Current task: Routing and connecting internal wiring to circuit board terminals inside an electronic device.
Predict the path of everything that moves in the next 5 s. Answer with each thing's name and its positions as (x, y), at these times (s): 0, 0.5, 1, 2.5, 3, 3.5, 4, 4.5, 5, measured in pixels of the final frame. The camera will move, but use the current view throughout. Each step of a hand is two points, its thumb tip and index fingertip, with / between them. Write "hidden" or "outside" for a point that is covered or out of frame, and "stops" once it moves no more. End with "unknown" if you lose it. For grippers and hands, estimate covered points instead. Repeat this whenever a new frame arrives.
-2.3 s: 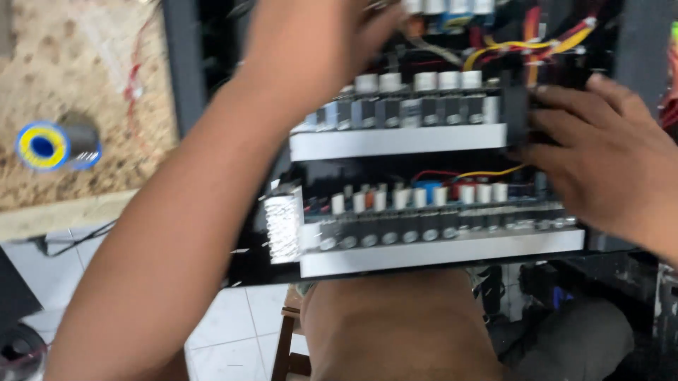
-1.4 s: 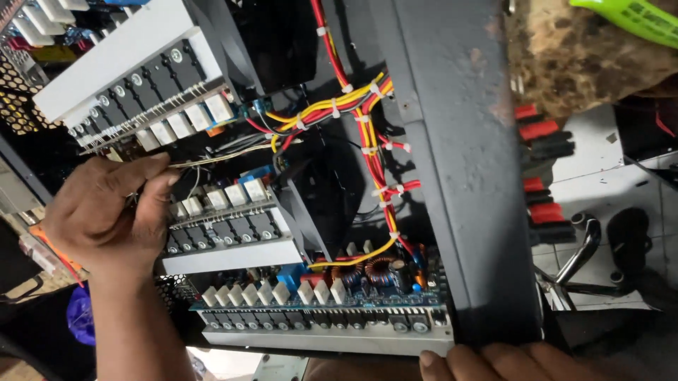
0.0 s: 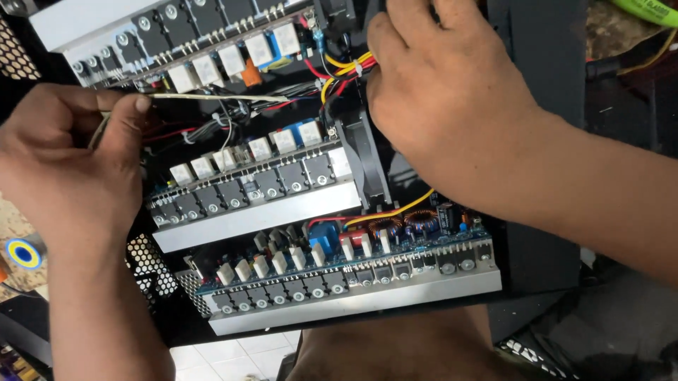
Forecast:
thin cream-white wire: (191, 96) (184, 96) (179, 97) (180, 97) (193, 114) (169, 113) (164, 120) (139, 91) (81, 78)
left hand: (135, 87)/(118, 108) (132, 91)/(114, 111) (131, 92)/(118, 110) (127, 104)/(111, 121) (148, 125)/(139, 141) (122, 123)/(114, 139) (59, 108)/(38, 131) (17, 99)/(13, 84) outside
right hand: (383, 43)/(403, 78) (398, 146)/(401, 71) (404, 79)/(384, 79) (406, 120)/(417, 119) (411, 132)/(414, 118) (398, 114)/(366, 94) (316, 164)/(278, 123) (281, 148)/(275, 112) (257, 132)/(249, 101)

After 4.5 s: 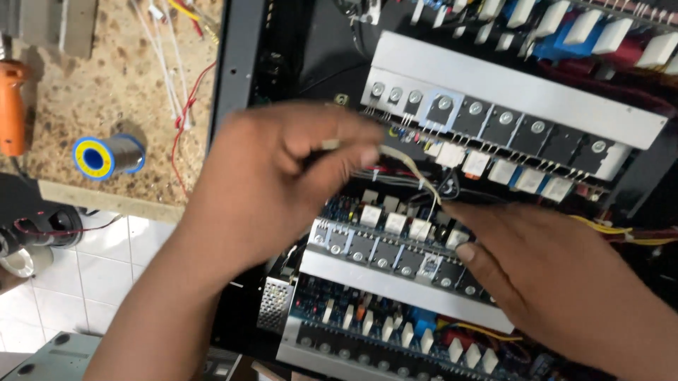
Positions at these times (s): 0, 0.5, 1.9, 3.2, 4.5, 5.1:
thin cream-white wire: (399, 156) (387, 133) (405, 122) (454, 196) (465, 215) (452, 203)
left hand: (374, 153)/(382, 140) (340, 127)/(366, 113) (349, 87)/(341, 64) (411, 221)/(424, 217) (411, 194)/(424, 171) (399, 185)/(396, 181)
right hand: (459, 257)/(447, 208) (464, 243)/(449, 199) (516, 239)/(487, 195) (554, 232)/(567, 195) (492, 234)/(525, 268) (495, 211)/(511, 252)

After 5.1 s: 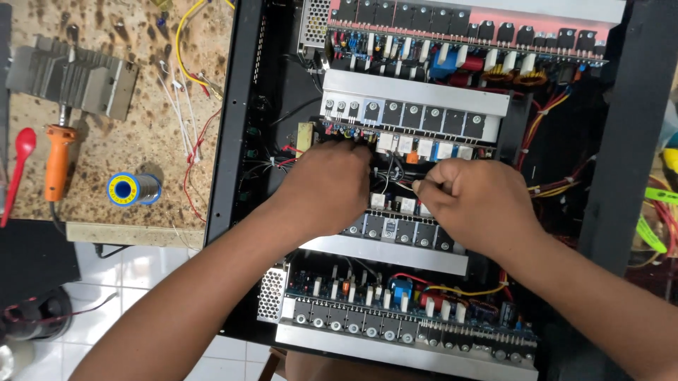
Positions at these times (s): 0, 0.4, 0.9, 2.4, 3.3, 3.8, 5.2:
thin cream-white wire: (398, 183) (393, 180) (392, 181) (407, 182) (412, 187) (407, 189) (333, 145)
left hand: (357, 176)/(356, 177) (350, 176)/(348, 189) (367, 176)/(348, 186) (366, 175)/(369, 164) (355, 152)/(356, 160) (386, 133)/(378, 148) (275, 129)/(274, 132)
right hand: (430, 184)/(447, 211) (422, 183)/(448, 212) (417, 185)/(436, 208) (440, 179)/(449, 194) (433, 182)/(423, 184) (433, 182)/(422, 184) (538, 155)/(538, 132)

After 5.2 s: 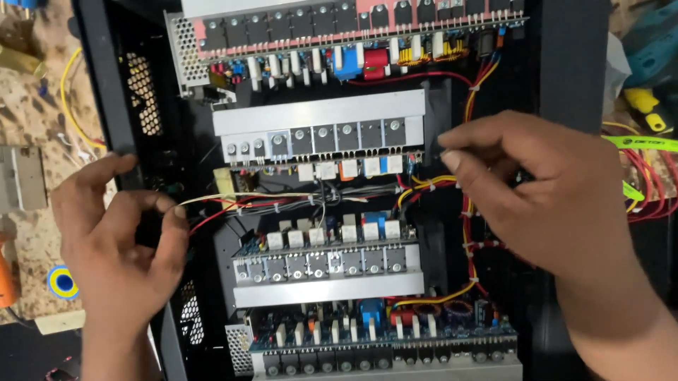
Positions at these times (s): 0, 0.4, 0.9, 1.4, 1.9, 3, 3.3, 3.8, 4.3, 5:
thin cream-white wire: (246, 195) (252, 199) (250, 201) (252, 198) (247, 201) (251, 208) (250, 209) (239, 212) (241, 203) (243, 212)
left hand: (169, 204)/(169, 207) (175, 201)/(165, 208) (177, 202)/(167, 209) (172, 207)/(170, 211) (167, 218)/(164, 219) (171, 228)/(166, 229) (167, 230)/(164, 232) (158, 227)/(153, 228) (163, 227)/(161, 229) (159, 223)/(159, 222)
right hand: (457, 166)/(452, 137) (481, 155)/(476, 128) (465, 169)/(476, 185) (430, 212)/(406, 180) (441, 116)/(468, 115) (488, 88)/(506, 119) (391, 190)/(399, 193) (371, 208)/(330, 164) (361, 182)/(324, 177) (354, 183)/(338, 190)

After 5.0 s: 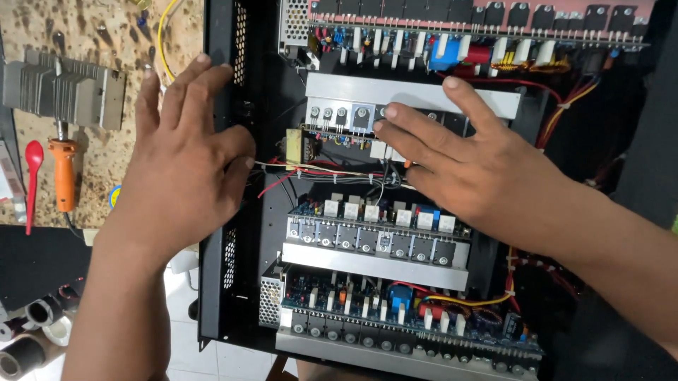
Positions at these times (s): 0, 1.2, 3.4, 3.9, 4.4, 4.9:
thin cream-white wire: (316, 169) (406, 189) hidden hidden hidden hidden
left hand: (241, 160)/(240, 159) (367, 189)/(369, 171) (464, 179)/(492, 165) (426, 138)/(426, 162) (449, 138)/(473, 156) (455, 135)/(518, 153)
right hand: (428, 166)/(413, 169) (402, 162)/(417, 157) unknown

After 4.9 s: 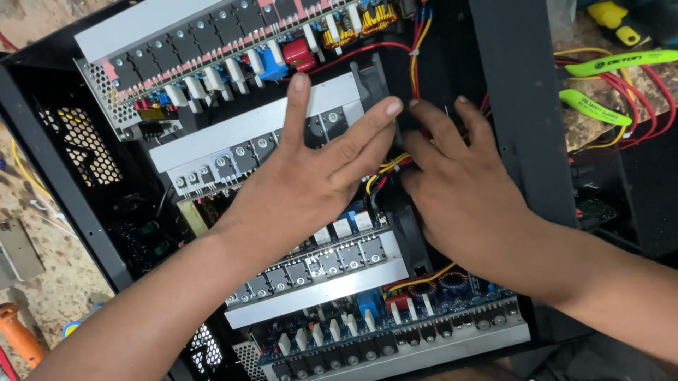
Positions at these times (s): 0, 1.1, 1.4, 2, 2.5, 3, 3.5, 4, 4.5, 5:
left hand: (307, 139)/(377, 125) (366, 168)/(365, 136) (366, 163)/(370, 126) (364, 165)/(364, 135) (365, 152)/(380, 111) (355, 144)/(372, 112) (364, 157)/(368, 116) (352, 147)/(370, 118) (342, 136)/(375, 113) (314, 142)/(363, 123)
right hand: (419, 192)/(419, 190) (430, 161)/(436, 174) (424, 172)/(427, 169) (418, 176)/(423, 166) (432, 298)/(433, 215) (407, 288)/(411, 206) (404, 285)/(416, 190) (406, 285)/(427, 181) (398, 277)/(415, 169) (403, 266)/(420, 163)

